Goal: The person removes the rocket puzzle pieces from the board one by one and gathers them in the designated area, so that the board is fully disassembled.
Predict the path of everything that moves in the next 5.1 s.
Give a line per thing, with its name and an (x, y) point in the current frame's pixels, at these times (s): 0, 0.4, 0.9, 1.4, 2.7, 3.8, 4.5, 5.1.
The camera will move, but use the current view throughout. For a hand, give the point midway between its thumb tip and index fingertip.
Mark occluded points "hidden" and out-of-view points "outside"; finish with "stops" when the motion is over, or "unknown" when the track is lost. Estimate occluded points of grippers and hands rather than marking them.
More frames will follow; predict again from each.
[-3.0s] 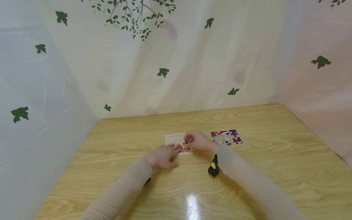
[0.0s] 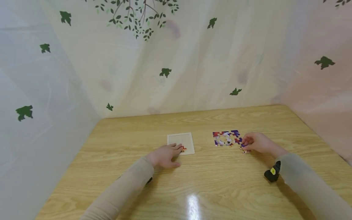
right hand: (242, 147) (243, 147) (242, 147) (241, 147) (214, 147) (189, 145) (183, 149) (182, 151)

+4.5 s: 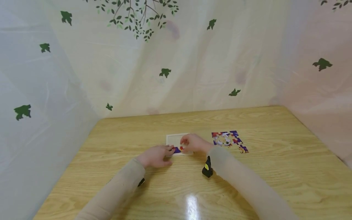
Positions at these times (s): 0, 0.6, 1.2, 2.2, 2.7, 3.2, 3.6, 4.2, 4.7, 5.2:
purple, red and yellow puzzle piece: (179, 150) (179, 150) (179, 150) (179, 150) (179, 150) (187, 147) (197, 144) (217, 139) (231, 144) (232, 148)
right hand: (182, 149) (181, 151) (181, 151) (181, 151) (182, 151) (188, 148) (198, 145) (217, 142) (231, 147) (233, 149)

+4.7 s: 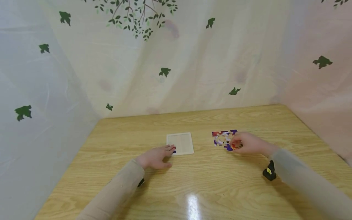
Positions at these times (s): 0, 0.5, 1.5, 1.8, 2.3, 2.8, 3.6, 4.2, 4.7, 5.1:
right hand: (231, 149) (233, 152) (232, 153) (231, 152) (225, 150) (209, 148) (178, 145) (173, 148) stops

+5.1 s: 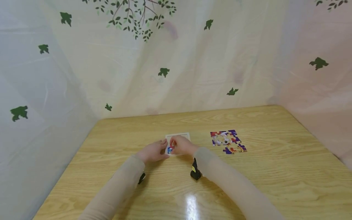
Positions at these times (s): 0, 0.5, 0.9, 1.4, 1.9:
blue and red corner puzzle piece: (171, 150) (171, 149) (174, 146) (190, 142) hidden
right hand: (172, 149) (172, 147) (174, 142) (190, 139) unknown

